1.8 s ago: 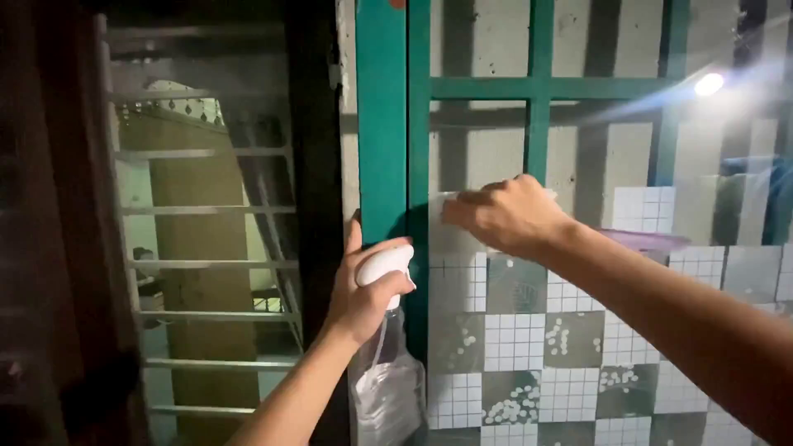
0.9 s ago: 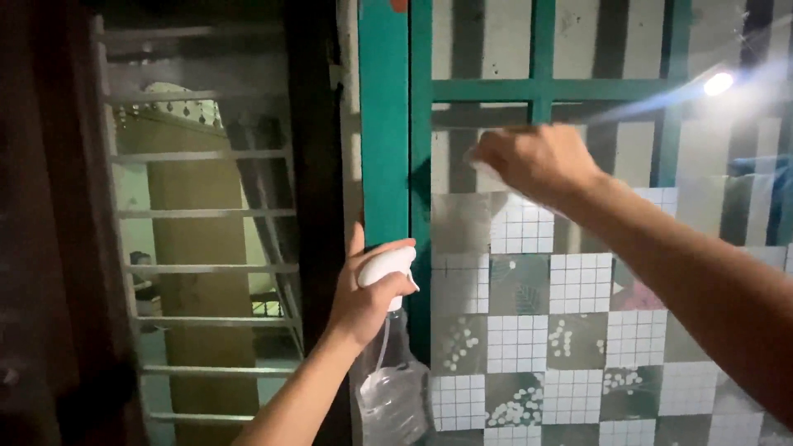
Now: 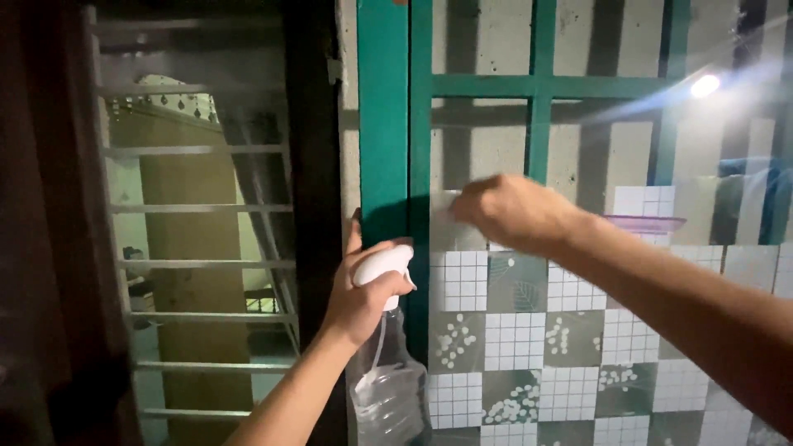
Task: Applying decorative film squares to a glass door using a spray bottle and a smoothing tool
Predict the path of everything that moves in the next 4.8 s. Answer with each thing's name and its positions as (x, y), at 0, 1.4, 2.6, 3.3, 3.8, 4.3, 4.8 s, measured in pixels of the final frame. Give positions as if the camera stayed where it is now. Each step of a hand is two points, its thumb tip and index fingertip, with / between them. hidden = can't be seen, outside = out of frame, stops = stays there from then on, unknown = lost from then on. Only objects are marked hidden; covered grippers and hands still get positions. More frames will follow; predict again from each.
translucent purple ruler: (613, 224) (662, 231) (665, 198) (646, 217) (667, 214) (661, 230) (639, 244)
left hand: (409, 289)/(410, 243) (415, 289)/(409, 239) (420, 287)/(407, 229) (419, 283)/(391, 219) (419, 284)/(411, 235) (420, 286)/(398, 224) (419, 285)/(397, 226)
right hand: (461, 220)/(465, 223) (469, 212)/(478, 214) (457, 180)/(463, 184) (462, 203)/(468, 209) (455, 184)/(469, 187) (452, 202)/(466, 217) (454, 231)/(459, 237)

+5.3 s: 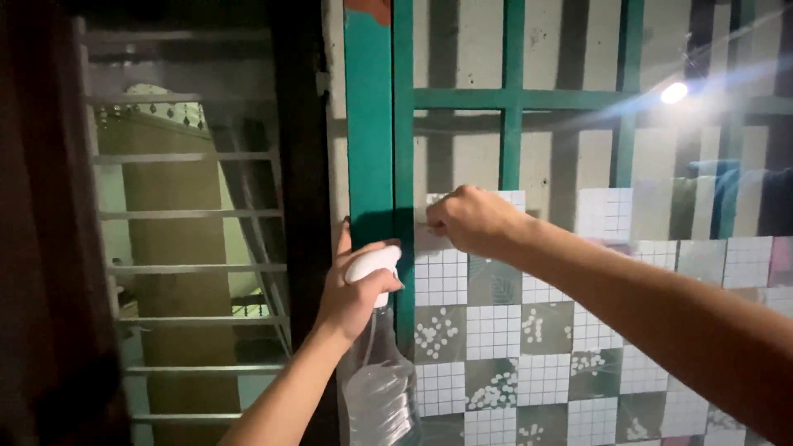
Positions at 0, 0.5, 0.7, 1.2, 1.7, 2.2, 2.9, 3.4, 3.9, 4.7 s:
translucent purple ruler: (610, 245) (600, 236) (430, 189) (514, 210) (616, 236) (631, 248) (612, 234) (602, 240) (595, 245) (604, 222)
left hand: (404, 280)/(363, 225) (401, 285)/(396, 244) (397, 289)/(388, 239) (402, 289)/(390, 239) (405, 286)/(364, 223) (407, 290)/(362, 227) (405, 287)/(371, 234) (406, 291)/(368, 232) (406, 289)/(380, 236) (400, 292)/(363, 232)
right hand: (433, 227)/(438, 228) (433, 221)/(444, 225) (434, 183)/(449, 187) (435, 197)/(446, 202) (442, 228)/(451, 234) (442, 227)/(450, 230) (434, 205)/(442, 210) (430, 225)/(441, 231) (434, 239)/(440, 242) (431, 212)/(442, 224)

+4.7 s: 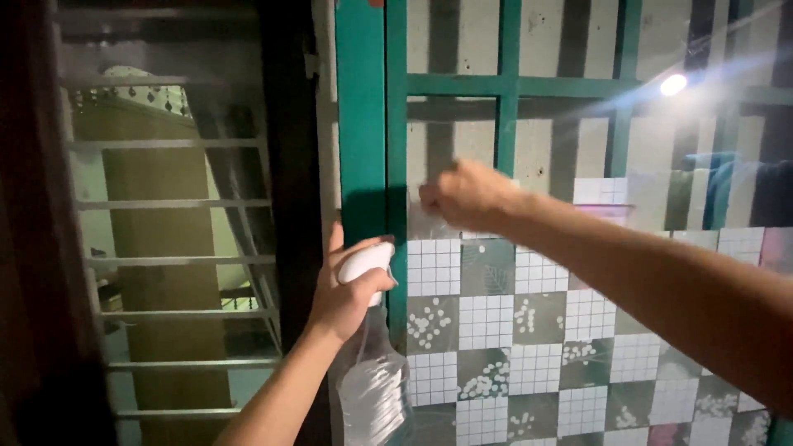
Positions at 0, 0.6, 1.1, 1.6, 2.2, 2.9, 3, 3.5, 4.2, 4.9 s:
clear spray bottle with white trigger: (373, 356) (372, 353) (370, 353) (370, 358) (371, 361) (372, 364) (370, 360) (373, 354) (374, 359) outside
translucent purple ruler: (595, 211) (620, 209) (626, 206) hidden hidden hidden hidden (428, 178) (543, 272) (699, 400)
left hand: (390, 280)/(353, 221) (396, 285)/(375, 228) (395, 285)/(362, 222) (394, 283)/(369, 221) (397, 283)/(381, 230) (397, 286)/(383, 232) (397, 284)/(379, 226) (398, 285)/(387, 231) (394, 289)/(397, 246) (581, 428)/(573, 345)
right hand: (422, 201)/(433, 213) (446, 195)/(454, 199) (444, 182)/(453, 184) (440, 194)/(448, 196) (434, 216)/(446, 219) (437, 199)/(445, 204) (431, 220)/(435, 219) (437, 180)/(451, 177) (446, 172)/(460, 182) (713, 313)/(701, 311)

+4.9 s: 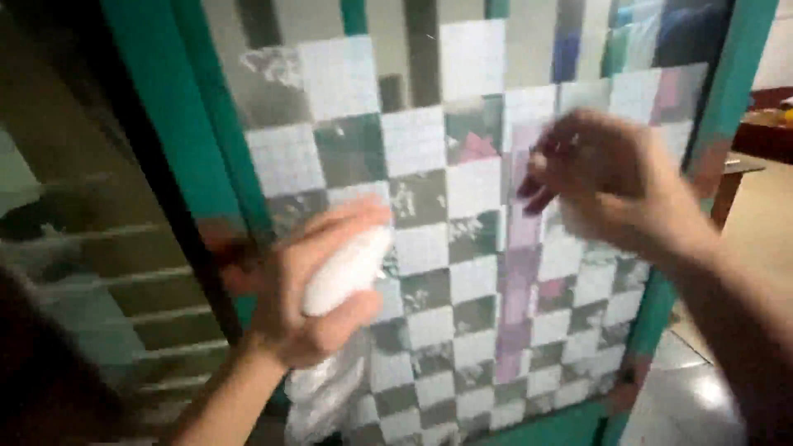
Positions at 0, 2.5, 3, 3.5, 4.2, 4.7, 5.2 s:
clear spray bottle with white trigger: (332, 353) (777, 292) (744, 262) (743, 276) (753, 295) (564, 251) (579, 224)
translucent purple ruler: (520, 254) (657, 192) (637, 112) (620, 128) (642, 177) (537, 184) (498, 105)
white grid-patterned film square: hidden hidden hidden hidden outside (681, 251) (613, 84)
left hand: (374, 298)/(385, 220) (792, 231)/(762, 211) (757, 156)/(699, 156) (741, 161)/(695, 165) (786, 210)/(702, 203) (600, 255)/(574, 207) (589, 167)/(575, 144)
right hand: (541, 166)/(534, 166) (661, 295)/(668, 302) (766, 322)/(686, 208) outside outside (672, 243)/(668, 245) (616, 80)/(613, 72)

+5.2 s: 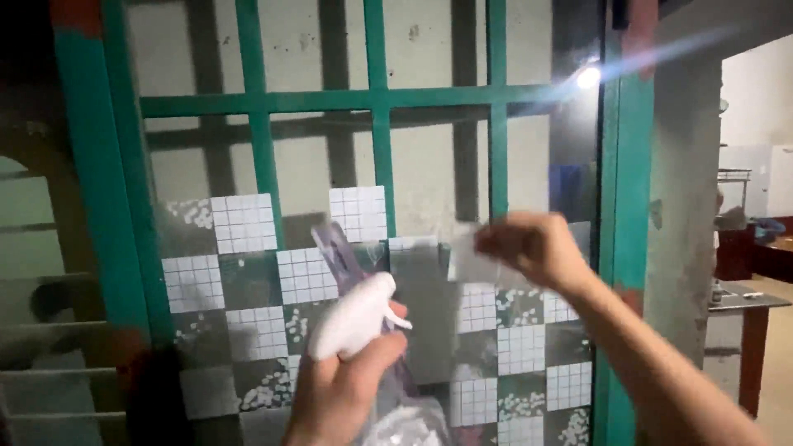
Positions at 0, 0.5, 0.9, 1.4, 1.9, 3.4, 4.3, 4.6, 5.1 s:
clear spray bottle with white trigger: (390, 396) (388, 373) (401, 369) (420, 373) (419, 368) (412, 281) (464, 315) (402, 305) (348, 309)
translucent purple ruler: (349, 273) (357, 252) (380, 247) (398, 254) (399, 255) (421, 229) (463, 191) (497, 191) (509, 207)
white grid-patterned film square: (477, 254) (469, 206) (466, 198) (475, 206) (473, 206) stops
left hand: (399, 341)/(405, 314) (401, 314)/(405, 286) (415, 308)/(424, 298) (435, 316)/(442, 304) (435, 317)/(442, 307) (444, 218)/(447, 204) (466, 251)/(472, 226) (438, 258)/(429, 185) (383, 262)/(395, 197)
right hand: (476, 252)/(475, 245) (461, 209)/(462, 196) (465, 228)/(452, 208) (463, 223)/(454, 203) (457, 226)/(449, 203) (484, 219)/(477, 187) (478, 244)/(469, 211) (491, 188)/(487, 188) (473, 209)/(468, 210)

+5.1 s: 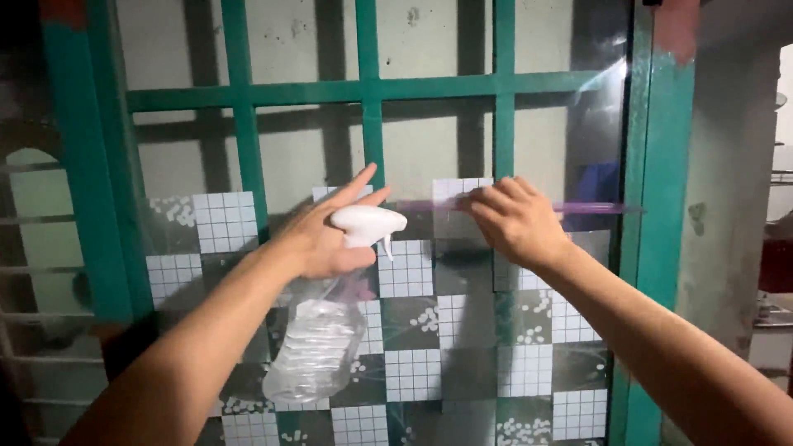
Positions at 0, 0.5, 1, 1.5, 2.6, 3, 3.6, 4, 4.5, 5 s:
translucent purple ruler: (514, 207) (501, 199) (505, 200) (491, 225) (487, 193) (483, 190) (487, 203) (484, 182) (488, 196) (491, 216)
left hand: (366, 263)/(387, 193) (360, 260)/(377, 176) (368, 259)/(370, 170) (366, 256)/(368, 168) (372, 261)/(371, 171) (375, 261)/(372, 171) (373, 263)/(373, 172) (375, 260)/(372, 171) (378, 259)/(374, 169) (387, 262)/(377, 167)
right hand: (474, 208)/(468, 210) (454, 205)/(445, 205) (487, 213)/(477, 214) (465, 235)/(460, 232) (458, 208)/(450, 206) (452, 207)/(442, 204) (454, 223)/(440, 221) (454, 198)/(441, 194) (455, 212)/(441, 207) (459, 231)/(448, 225)

